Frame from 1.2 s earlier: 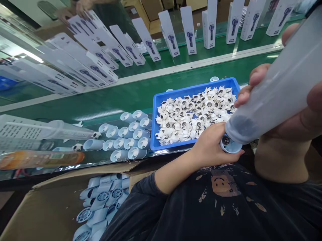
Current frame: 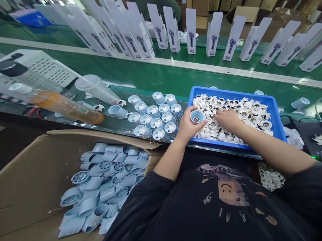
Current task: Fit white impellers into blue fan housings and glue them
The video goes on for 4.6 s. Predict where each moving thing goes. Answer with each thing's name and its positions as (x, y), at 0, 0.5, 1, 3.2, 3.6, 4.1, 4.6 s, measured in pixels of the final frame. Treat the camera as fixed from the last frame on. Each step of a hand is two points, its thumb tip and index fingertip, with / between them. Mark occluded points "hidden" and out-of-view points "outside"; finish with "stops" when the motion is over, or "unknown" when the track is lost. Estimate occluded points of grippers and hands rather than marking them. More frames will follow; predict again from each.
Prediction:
light blue fan housing: (197, 118) (215, 137) (224, 143) (221, 87) stops
light blue fan housing: hidden hidden hidden (181, 133) (271, 154) (262, 150) (206, 120)
white impeller: hidden (228, 132) (219, 140) hidden hidden hidden hidden
left hand: (206, 121)/(197, 109) (216, 144)/(217, 129) (220, 144)/(221, 133) (186, 144)/(187, 122) (284, 168)/(279, 151) (269, 162)/(270, 141) (217, 125)/(210, 114)
right hand: (216, 121)/(216, 119) (233, 130)/(226, 134) (213, 140)/(211, 138) unknown

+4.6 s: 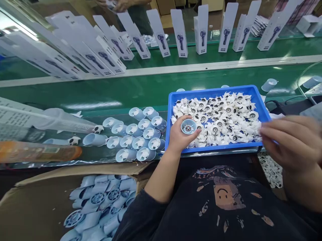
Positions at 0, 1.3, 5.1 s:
light blue fan housing: (189, 127) (213, 149) (181, 93)
left hand: (200, 129)/(192, 119) (222, 155)/(217, 136) (235, 141)/(225, 118)

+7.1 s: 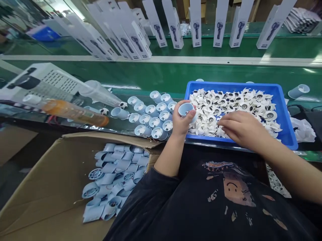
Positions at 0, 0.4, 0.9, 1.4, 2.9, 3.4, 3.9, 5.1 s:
light blue fan housing: (186, 110) (189, 111) (206, 132) (213, 138) (178, 86) stops
light blue fan housing: hidden hidden hidden hidden hidden (110, 160) (243, 137) (189, 113)
left hand: (195, 110)/(188, 102) (196, 111)/(189, 102) (215, 146)/(211, 121) (223, 142)/(224, 127) (145, 157)/(133, 159) (122, 155)/(105, 159) (249, 148)/(259, 126) (193, 112)/(187, 104)

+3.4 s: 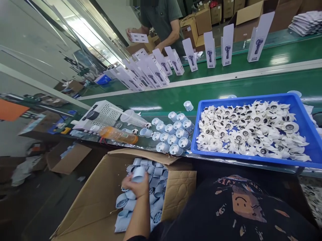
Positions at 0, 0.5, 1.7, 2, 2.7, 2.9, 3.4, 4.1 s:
light blue fan housing: (138, 175) (251, 152) (198, 131) (202, 130) (215, 140) (226, 149) (227, 157) (172, 96)
white impeller: hidden hidden hidden hidden (237, 130) (240, 142) (205, 118) (170, 94)
left hand: (147, 170)/(134, 173) (265, 167)/(272, 143) (204, 130)/(199, 123) (210, 132)/(203, 123) (222, 150)/(213, 132) (231, 160)/(229, 141) (231, 157)/(229, 146) (176, 99)/(165, 89)

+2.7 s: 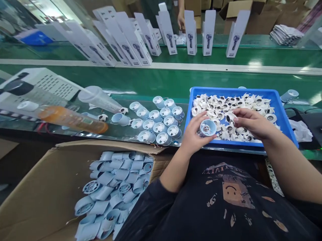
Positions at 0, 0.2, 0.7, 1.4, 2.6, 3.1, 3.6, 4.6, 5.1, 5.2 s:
light blue fan housing: (208, 128) (219, 137) (220, 143) (159, 77) (174, 92) stops
light blue fan housing: hidden hidden hidden hidden hidden hidden (246, 136) (290, 160) (282, 157) (262, 148)
white impeller: (230, 118) (235, 129) (202, 103) (159, 71) (174, 84) hidden hidden hidden hidden hidden
left hand: (218, 136)/(210, 118) (226, 145)/(226, 126) (229, 142)/(227, 131) (163, 81)/(150, 66) unknown
right hand: (229, 118)/(227, 116) (238, 129)/(234, 131) (220, 142)/(220, 141) (253, 155)/(245, 149) (249, 159)/(242, 155) unknown

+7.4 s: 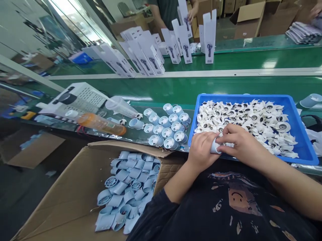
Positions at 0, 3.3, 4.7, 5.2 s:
light blue fan housing: (216, 146) (191, 98) stops
light blue fan housing: hidden (277, 156) (217, 140) (203, 129)
left hand: (221, 146)/(220, 134) (274, 168)/(286, 147) (230, 147)/(218, 130) (213, 134)/(204, 122)

